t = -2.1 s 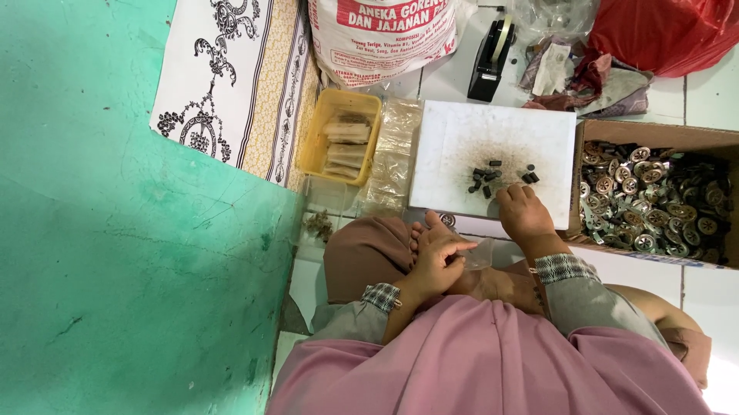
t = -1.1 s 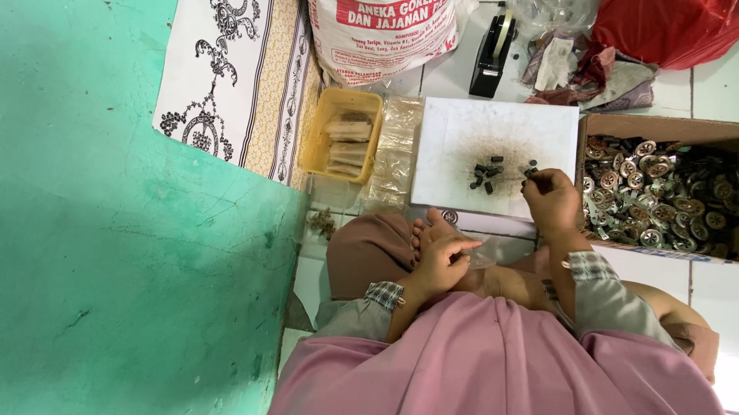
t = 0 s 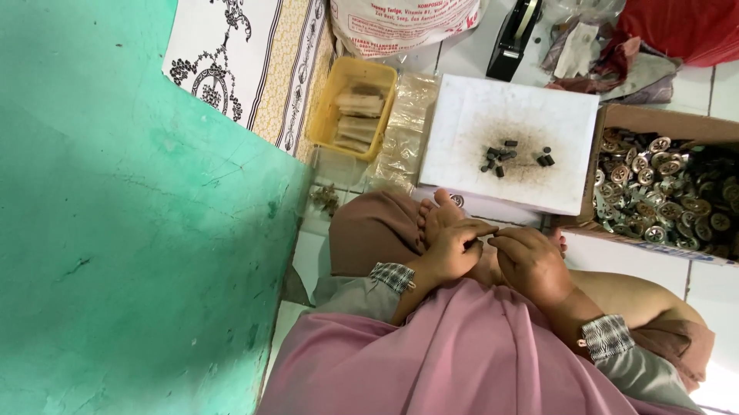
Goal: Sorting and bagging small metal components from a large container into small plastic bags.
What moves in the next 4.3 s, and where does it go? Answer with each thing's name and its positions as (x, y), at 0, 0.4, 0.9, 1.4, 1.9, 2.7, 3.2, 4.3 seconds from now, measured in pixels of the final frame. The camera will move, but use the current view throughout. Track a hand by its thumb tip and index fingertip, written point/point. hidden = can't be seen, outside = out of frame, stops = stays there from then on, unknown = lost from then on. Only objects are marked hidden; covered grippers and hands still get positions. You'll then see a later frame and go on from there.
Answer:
small clear plastic bag: (488, 244) (491, 236) (486, 232) (478, 229) (478, 226) (500, 242) hidden (498, 241)
left hand: (484, 240)/(498, 228) (474, 240)/(491, 227) (463, 239)/(481, 235) (463, 237)/(481, 234) (463, 232)/(480, 224) (480, 241)/(502, 227) (518, 236)/(533, 228) (471, 247)/(489, 229)
right hand: (500, 243)/(493, 241) (569, 168)/(570, 162) (541, 170)/(541, 160) (552, 153)/(549, 144) (550, 154)/(541, 155) (552, 149)/(547, 143) (521, 244)/(516, 242) (513, 161)/(504, 157)

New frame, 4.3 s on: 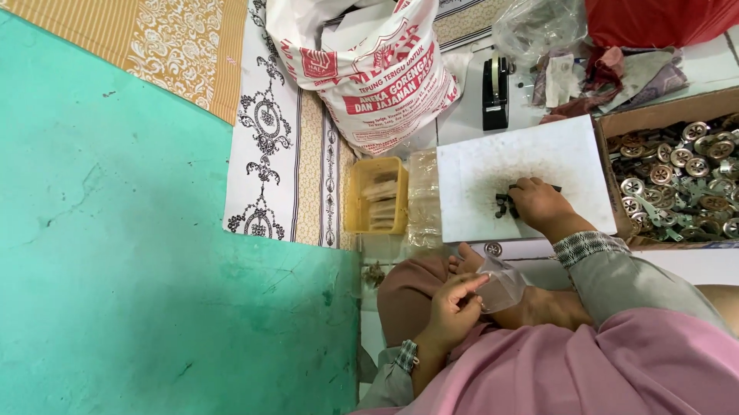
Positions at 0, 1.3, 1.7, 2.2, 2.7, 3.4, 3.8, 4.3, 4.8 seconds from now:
small clear plastic bag: (500, 285) (503, 285) (499, 277) (486, 284) (486, 287) (484, 285) (489, 282) (480, 285) (486, 290)
small black cylinder: hidden (511, 184) (511, 184) (511, 184) (511, 184) (511, 184) (511, 184) (514, 194) (517, 205)
left hand: (478, 296)/(487, 276) (499, 280)/(506, 259) (476, 287)/(481, 262) (469, 294)/(475, 271) (471, 298)/(476, 274) (479, 285)/(485, 264) (469, 291)/(477, 269) (466, 295)/(470, 274) (473, 299)/(479, 279)
right hand: (525, 200)/(516, 198) (514, 277)/(509, 279) (535, 218)/(531, 212) (516, 210)/(512, 206) (501, 219)/(499, 222) (489, 279)/(479, 280) (534, 208)/(530, 202) (516, 194)/(511, 189) (518, 206)/(520, 205)

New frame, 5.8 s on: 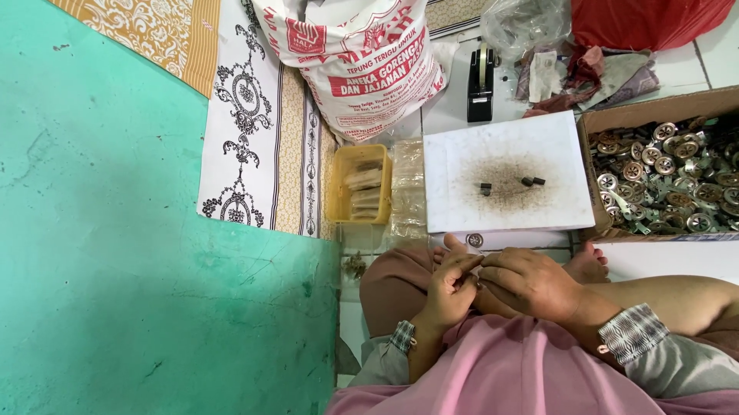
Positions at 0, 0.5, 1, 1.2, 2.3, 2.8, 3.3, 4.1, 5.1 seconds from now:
small clear plastic bag: (479, 277) (479, 274) (483, 275) (486, 276) (496, 266) (494, 261) (480, 258) (487, 262) (505, 278)
pair of small black cylinders: (533, 181) (533, 181) (533, 181) (533, 181) (526, 185) (512, 206) hidden hidden hidden
left hand: (475, 273)/(482, 254) (474, 271)/(481, 251) (476, 272)/(485, 251) (475, 274)/(485, 253) (480, 275)/(490, 254) (479, 264)/(488, 243) (477, 262)/(484, 242) (472, 269)/(480, 248) (491, 280)/(509, 263)
right hand: (481, 277)/(480, 272) (481, 273)/(479, 269) (489, 271)/(485, 269) (493, 261)/(488, 256) (533, 191)/(530, 182) (512, 214)/(507, 203) (490, 252)/(486, 255) (500, 202)/(499, 203) (510, 271)/(509, 258)

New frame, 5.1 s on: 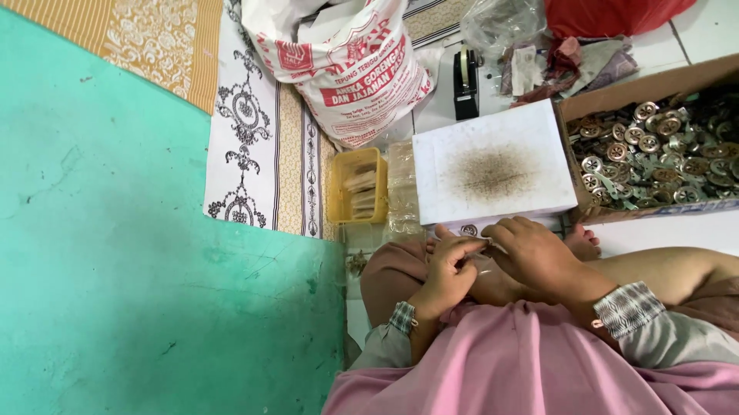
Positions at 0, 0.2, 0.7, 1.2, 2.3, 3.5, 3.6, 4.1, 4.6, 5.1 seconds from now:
small clear plastic bag: (485, 256) (499, 251) (520, 224) (514, 225) (558, 258) (515, 177) (515, 177) (523, 175) (530, 211) (525, 180)
left hand: (472, 259)/(485, 240) (483, 268)/(501, 261) (494, 273)/(502, 263) (495, 262)/(503, 250) (528, 262)/(524, 267) (501, 239)/(497, 217) (502, 229)/(499, 215) (512, 215)/(516, 212) (504, 220)/(513, 216) (495, 155)/(512, 157)
right hand: (491, 250)/(488, 237) (510, 235)/(504, 227) (552, 217)/(547, 210) (534, 228)/(537, 221) (564, 270)/(557, 225) (516, 239)/(518, 221) (518, 232)/(520, 223) (514, 234)/(518, 208) (558, 220)/(546, 217) (553, 152)/(535, 154)

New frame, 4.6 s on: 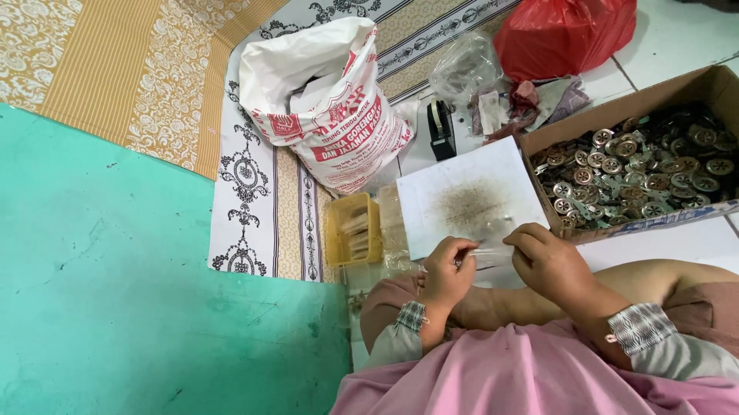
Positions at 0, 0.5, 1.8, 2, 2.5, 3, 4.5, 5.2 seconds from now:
small clear plastic bag: (493, 240) (477, 213) (489, 213) (486, 211) stops
left hand: (471, 250)/(477, 245) (448, 194)/(460, 195) (488, 251)/(489, 237) (489, 233)/(489, 215) (493, 240)/(488, 210) (496, 241)/(488, 211) (480, 250)/(487, 239) (479, 243)/(484, 243)
right hand: (520, 245)/(509, 243) (498, 187)/(482, 190) (518, 221)/(516, 213) (498, 225)/(494, 209) (500, 234)/(495, 215) (499, 236)/(495, 215) (510, 242)/(504, 229) (508, 239)/(504, 233)

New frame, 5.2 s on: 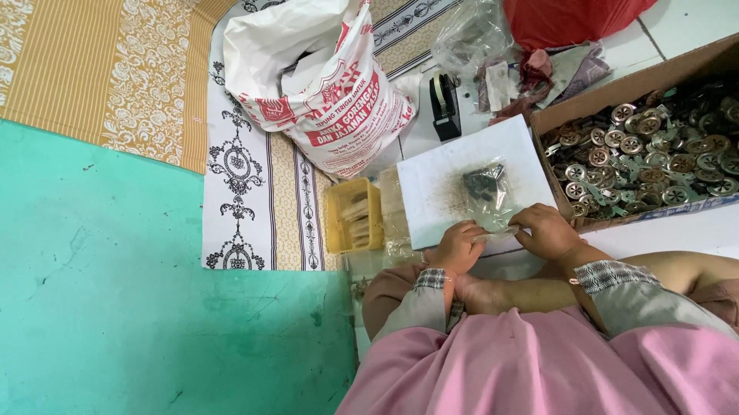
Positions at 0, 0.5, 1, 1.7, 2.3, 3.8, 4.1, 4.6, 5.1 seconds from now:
left hand: (483, 236)/(488, 235) (485, 233)/(486, 231) (488, 236)/(484, 234) (488, 234)/(486, 233) (488, 236)/(487, 232) (486, 237)/(486, 234) (489, 237)/(489, 233) (488, 244)/(493, 236) (495, 255)/(492, 252)
right hand: (514, 229)/(510, 223) (511, 229)/(514, 225) (514, 228)/(516, 225) (514, 228)/(514, 224) (515, 227)/(515, 225) (515, 229)/(513, 219) (509, 237)/(500, 227) (517, 249)/(517, 251) (519, 248)/(511, 246)

